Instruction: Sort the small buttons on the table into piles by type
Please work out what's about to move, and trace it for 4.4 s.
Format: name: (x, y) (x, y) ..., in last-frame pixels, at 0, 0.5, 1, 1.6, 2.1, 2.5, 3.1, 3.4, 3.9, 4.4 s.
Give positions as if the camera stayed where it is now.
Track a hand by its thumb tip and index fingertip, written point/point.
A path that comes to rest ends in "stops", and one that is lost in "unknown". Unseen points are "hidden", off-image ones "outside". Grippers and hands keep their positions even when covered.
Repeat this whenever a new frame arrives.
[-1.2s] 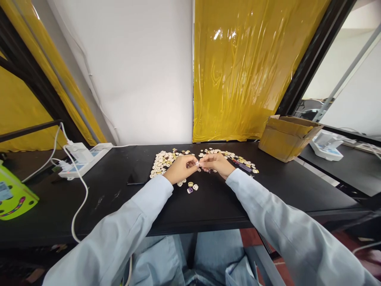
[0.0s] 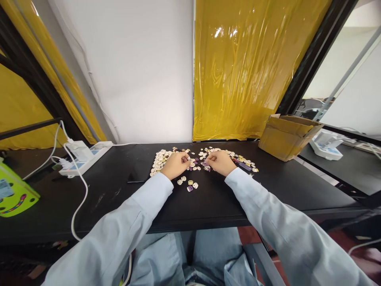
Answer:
cream and yellow square button: (195, 185) (195, 184) (201, 159) (200, 162) hidden hidden hidden hidden hidden hidden
cream and yellow square button: (190, 183) (190, 183) (190, 183) (190, 183) (190, 183) (189, 181) (196, 158) hidden hidden hidden
purple square button: (190, 188) (190, 188) (190, 188) (190, 188) (190, 188) (190, 188) (190, 188) (190, 188) (190, 189) (198, 160)
left hand: (191, 162)/(190, 163) (190, 162)/(191, 162) (199, 163)/(199, 162) (201, 164)/(199, 165) (192, 162)/(190, 162) (191, 162)/(192, 160) (198, 162)/(196, 156) (197, 163)/(196, 155) (190, 160)/(193, 157) (196, 160)/(196, 155)
right hand: (206, 162)/(208, 164) (195, 189)/(195, 185) (202, 159)/(201, 159) (202, 164)/(205, 160) (202, 164)/(204, 165) (188, 183)/(192, 182) (198, 163)/(196, 157) (201, 163)/(203, 157) (190, 187)/(192, 181) (197, 162)/(196, 161)

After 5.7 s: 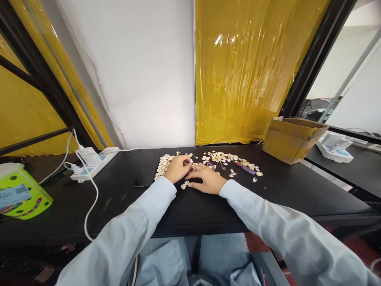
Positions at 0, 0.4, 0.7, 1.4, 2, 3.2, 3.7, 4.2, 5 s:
pale square button: (186, 183) (192, 180) (191, 181) (197, 163) hidden hidden hidden hidden hidden
cream square button: (183, 186) (183, 186) (183, 186) (183, 186) (183, 186) (188, 183) (198, 162) (198, 161) hidden
left hand: (191, 164)/(193, 166) (193, 165)/(194, 166) (193, 165)/(195, 165) (197, 164)/(200, 166) (196, 167)/(194, 168) (193, 163)/(194, 162) (201, 163)/(199, 160) (199, 162)/(198, 159) (194, 165)/(194, 164)
right hand: (189, 186)/(187, 182) (196, 181)/(194, 182) (196, 182)/(191, 181) (198, 164)/(200, 164) (209, 165)/(208, 163) (188, 186)/(188, 184) (197, 163)/(200, 163) (200, 163)/(201, 165) (204, 167)/(206, 170)

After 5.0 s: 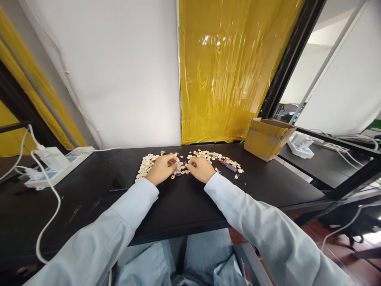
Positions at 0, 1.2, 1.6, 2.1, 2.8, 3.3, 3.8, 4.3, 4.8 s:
bunch of purple and white buttons: (183, 168) (183, 168) (188, 170) (185, 170) (190, 170) (185, 178) (184, 182) stops
left hand: (178, 165)/(179, 164) (183, 170)/(186, 164) (188, 175)/(189, 164) (187, 175)/(185, 163) (191, 173)/(192, 161) (186, 164)/(191, 172) (179, 166)/(181, 165) (173, 180)/(174, 176) (173, 179)/(175, 176)
right hand: (188, 167)/(191, 170) (208, 170)/(209, 168) (195, 162)/(191, 159) (186, 170)/(188, 158) (198, 155)/(192, 157) (191, 161)/(186, 166) (190, 168)/(188, 167) (192, 173)/(190, 173) (191, 171)/(190, 174)

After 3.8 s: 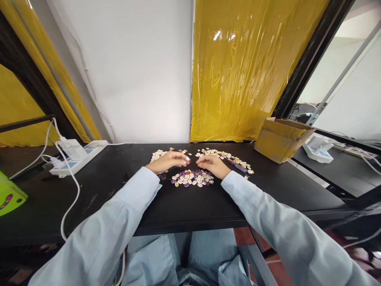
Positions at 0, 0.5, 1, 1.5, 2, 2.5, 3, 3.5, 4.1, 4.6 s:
left hand: (188, 162)/(190, 161) (182, 176)/(183, 172) (182, 175)/(183, 172) (192, 157)/(190, 157) (194, 157)/(191, 157) (192, 161)/(190, 159) (185, 169)/(186, 167) (187, 171)/(185, 169) (192, 165)/(193, 162) (192, 161)/(191, 159)
right hand: (199, 166)/(196, 164) (201, 170)/(198, 170) (199, 169)/(199, 171) (198, 156)/(198, 158) (195, 158)/(196, 161) (193, 161)/(194, 164) (204, 172)/(204, 172) (198, 164)/(197, 162) (194, 160)/(194, 159) (195, 159)/(195, 159)

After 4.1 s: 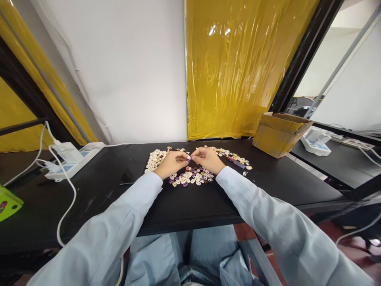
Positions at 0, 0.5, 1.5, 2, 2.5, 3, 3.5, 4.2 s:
left hand: (190, 163)/(190, 160) (190, 160)/(189, 158) (180, 160)/(179, 162) (192, 169)/(194, 167) (194, 167)/(196, 164) (192, 156)/(190, 153) (193, 158)/(190, 154) (178, 158)/(181, 157)
right hand: (192, 158)/(192, 158) (193, 157)/(193, 158) (196, 161)/(197, 161) (199, 165)/(200, 165) (199, 157)/(197, 155) (194, 158)/(195, 157) (193, 156)/(191, 155) (194, 157)/(196, 157)

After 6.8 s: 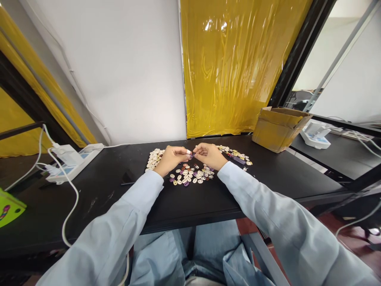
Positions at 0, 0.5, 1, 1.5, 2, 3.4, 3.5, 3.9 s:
left hand: (192, 157)/(191, 155) (193, 159)/(193, 156) (182, 159)/(184, 158) (184, 173)/(184, 171) (185, 176)/(183, 172) (189, 158)/(188, 156) (190, 158)/(190, 156) (195, 162)/(196, 160)
right hand: (195, 156)/(194, 153) (194, 159)/(197, 153) (194, 159)/(196, 155) (200, 164)/(200, 162) (209, 169)/(206, 166) (208, 162)/(211, 160) (206, 163)/(208, 161) (196, 168)/(200, 165)

